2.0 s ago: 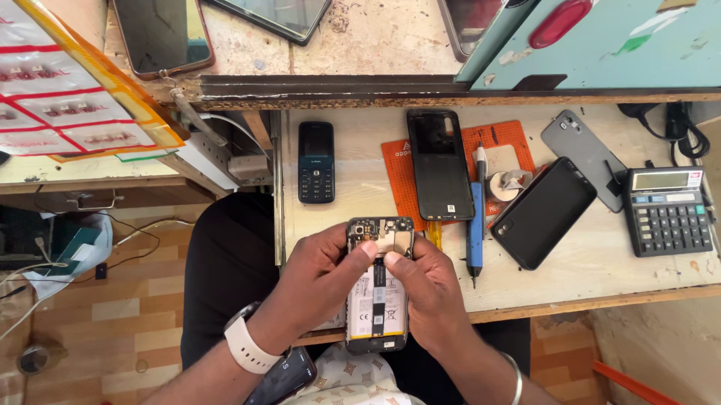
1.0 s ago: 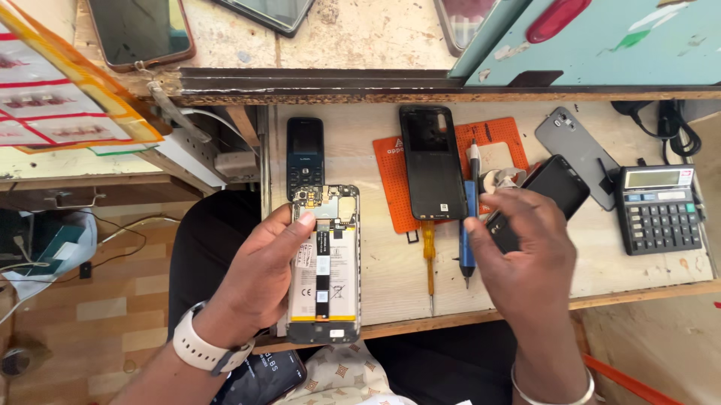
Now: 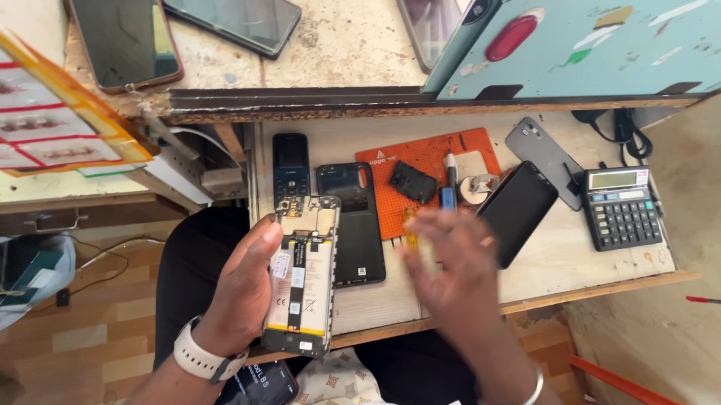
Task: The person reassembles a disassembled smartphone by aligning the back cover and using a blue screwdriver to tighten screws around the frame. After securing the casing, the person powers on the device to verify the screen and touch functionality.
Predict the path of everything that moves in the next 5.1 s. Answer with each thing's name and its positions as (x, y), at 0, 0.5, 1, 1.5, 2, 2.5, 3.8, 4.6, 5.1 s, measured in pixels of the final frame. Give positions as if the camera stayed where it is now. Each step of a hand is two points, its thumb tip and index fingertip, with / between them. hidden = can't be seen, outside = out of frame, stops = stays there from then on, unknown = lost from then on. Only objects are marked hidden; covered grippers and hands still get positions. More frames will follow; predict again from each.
opened smartphone with exposed battery: (302, 276) (309, 278) (325, 280) (326, 283) (327, 285) (330, 289) (328, 304) stops
small black motherboard cover plate: (413, 181) (413, 184) (346, 221) (328, 228) (334, 233) (338, 238) (341, 251) (336, 248) (335, 251)
blue electric screwdriver: (447, 200) (447, 200) (447, 200) (447, 200) (447, 200) (447, 200) (442, 225) (487, 215) (474, 213)
left hand: (274, 230)/(311, 223) (286, 237)/(320, 227) (316, 256)/(331, 230) (304, 243)/(333, 236) (312, 242)/(329, 256) (314, 248)/(334, 252) (335, 263)/(344, 244) stops
right hand: (397, 253)/(409, 226) (416, 204)/(434, 158) (363, 243)/(368, 236) (345, 255)/(340, 246) (344, 259)/(355, 237) (359, 244)/(373, 209) (445, 254)/(464, 229) (464, 217)/(470, 203) (455, 214)/(463, 201)

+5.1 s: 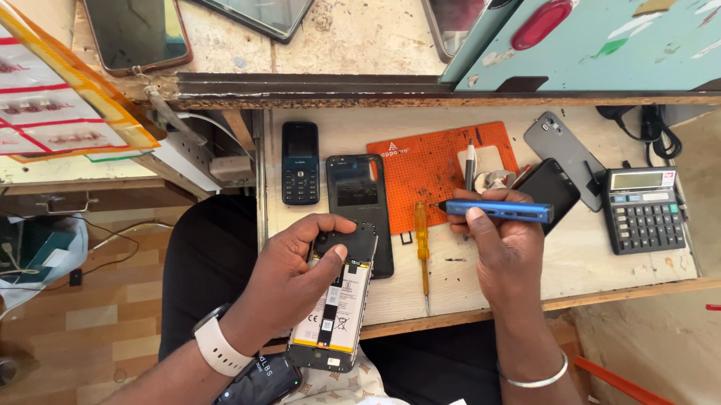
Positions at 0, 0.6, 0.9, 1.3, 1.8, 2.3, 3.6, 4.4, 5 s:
blue electric screwdriver: (496, 210) (437, 252) (426, 254) (425, 256) (428, 257) (430, 258) (418, 265) (394, 252) (381, 263)
left hand: (344, 252)/(356, 234) (348, 267)/(353, 254) (356, 270)/(351, 258) (357, 268)/(354, 259) (359, 267)/(355, 258) (359, 267)/(357, 259) (348, 266)/(355, 241) (346, 269)/(355, 242) (346, 258)/(355, 249)
right hand: (473, 210)/(482, 197) (434, 266)/(432, 236) (424, 267)/(425, 238) (423, 268)/(424, 240) (423, 269)/(425, 243) (426, 270)/(426, 244) (406, 277)/(420, 249) (387, 269)/(387, 248) (375, 275)/(386, 250)

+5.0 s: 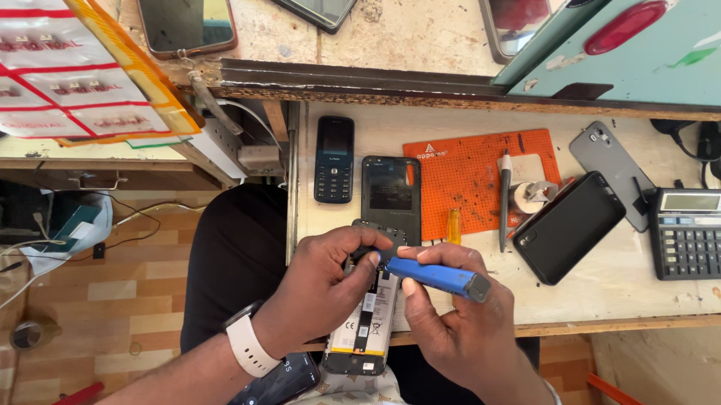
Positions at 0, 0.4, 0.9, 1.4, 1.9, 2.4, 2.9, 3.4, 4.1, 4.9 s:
small black motherboard cover plate: (390, 236) (388, 236) (383, 250) (387, 252) (392, 246) (384, 245) (386, 253) (384, 252) stops
blue electric screwdriver: (436, 277) (436, 278) (505, 280) (554, 235) (552, 238) (480, 265) (466, 259) (465, 259) (442, 235) (441, 236)
left hand: (378, 260)/(387, 251) (377, 260)/(387, 249) (375, 260)/(389, 251) (376, 261)/(389, 252) (377, 258)/(387, 251) (382, 267)/(384, 222) (381, 270)/(389, 227) (381, 269)/(388, 226) (380, 270)/(387, 231) (378, 271)/(386, 232)
right hand: (410, 282)/(425, 257) (411, 285)/(425, 259) (475, 292)/(497, 261) (527, 234)/(552, 220) (526, 237)/(553, 223) (456, 276)/(478, 250) (442, 268)/(462, 243) (442, 267)/(461, 242) (418, 246)/(428, 224) (416, 247)/(430, 224)

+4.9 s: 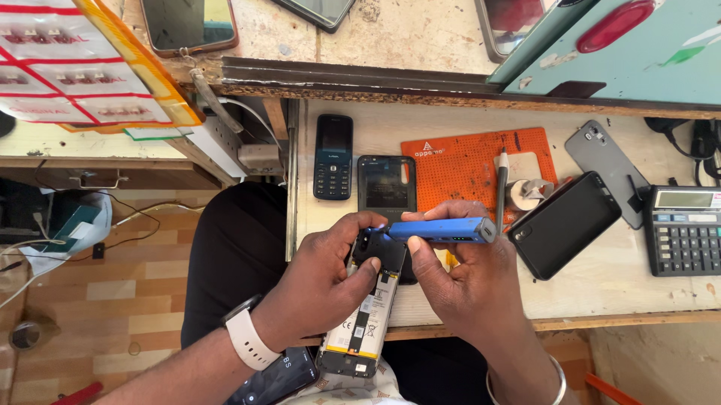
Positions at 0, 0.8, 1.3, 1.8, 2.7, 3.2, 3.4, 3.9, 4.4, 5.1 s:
small black motherboard cover plate: (380, 250) (384, 250) (386, 254) (389, 249) (393, 242) (395, 242) (386, 245) (383, 245) stops
blue electric screwdriver: (439, 231) (567, 229) (536, 217) (489, 262) (472, 262) (472, 260) (481, 263) (458, 255) (442, 235) (437, 241)
left hand: (378, 265)/(385, 227) (375, 263)/(389, 232) (377, 266)/(389, 247) (391, 265)/(386, 252) (388, 259)/(385, 253) (388, 258)/(387, 254) (385, 263)/(390, 237) (381, 264)/(386, 217) stops
right hand: (415, 241)/(429, 219) (539, 228)/(558, 212) (511, 218)/(532, 204) (465, 274)/(481, 246) (452, 276)/(462, 247) (451, 274)/(463, 245) (457, 274)/(472, 246) (437, 267)/(450, 239) (418, 251)/(418, 230) (413, 255)/(413, 234)

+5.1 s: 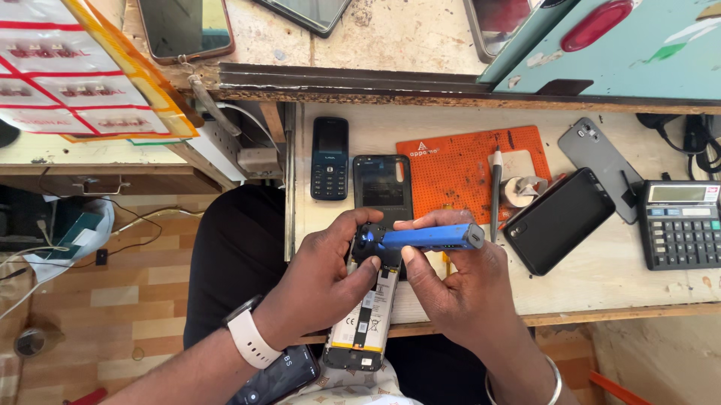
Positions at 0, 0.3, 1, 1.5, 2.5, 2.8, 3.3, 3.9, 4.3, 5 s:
small black motherboard cover plate: (376, 247) (372, 242) (381, 245) (385, 245) (388, 240) (379, 242) (379, 242) (379, 238) (362, 278) (384, 245)
blue electric screwdriver: (430, 237) (423, 254) (527, 213) (491, 244) (463, 251) (465, 253) (444, 256) (428, 257) (398, 288) (478, 255)
left hand: (376, 266)/(379, 219) (374, 264)/(378, 219) (376, 264)/(380, 221) (378, 264)/(377, 256) (383, 260)/(378, 254) (377, 265)/(375, 235) (373, 268)/(378, 222) (376, 266)/(378, 216) (359, 300)/(362, 258) (377, 271)/(380, 219)
right hand: (408, 252)/(407, 231) (404, 264)/(411, 235) (502, 216)/(513, 199) (471, 258)/(483, 229) (445, 266)/(452, 238) (445, 265)/(453, 237) (425, 271)/(433, 241) (408, 272)/(418, 246) (387, 297)/(391, 273) (458, 273)/(466, 249)

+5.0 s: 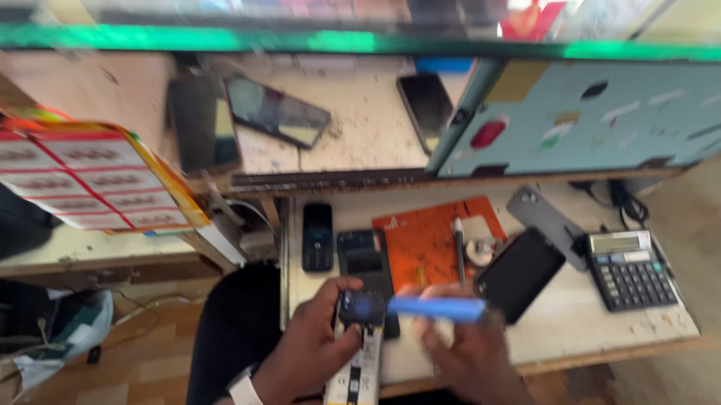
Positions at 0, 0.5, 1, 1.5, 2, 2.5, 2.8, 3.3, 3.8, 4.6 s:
opened smartphone with exposed battery: (356, 360) (351, 346) (354, 348) (354, 339) stops
small black motherboard cover plate: (363, 307) (356, 295) (359, 297) (364, 290) (368, 290) (367, 287) (368, 288) (368, 288) (360, 293) (353, 290)
blue electric screwdriver: (436, 307) (485, 254) (471, 259) (429, 294) (429, 296) (428, 293) (430, 294) (430, 294) (429, 296) (385, 300)
left hand: (358, 330)/(357, 285) (355, 317)/(356, 278) (356, 316)/(358, 282) (364, 314)/(359, 299) (365, 314)/(362, 302) (367, 313)/(362, 302) (366, 312)/(361, 303) (367, 310)/(363, 304) (363, 316)/(361, 277) (363, 315)/(362, 277)
right hand: (422, 324)/(425, 303) (466, 260)/(472, 246) (455, 266)/(461, 250) (417, 306)/(422, 283) (415, 308)/(420, 286) (416, 307)/(419, 283) (418, 307)/(421, 283) (416, 309)/(421, 286) (414, 309)/(420, 286) (368, 314)/(370, 291)

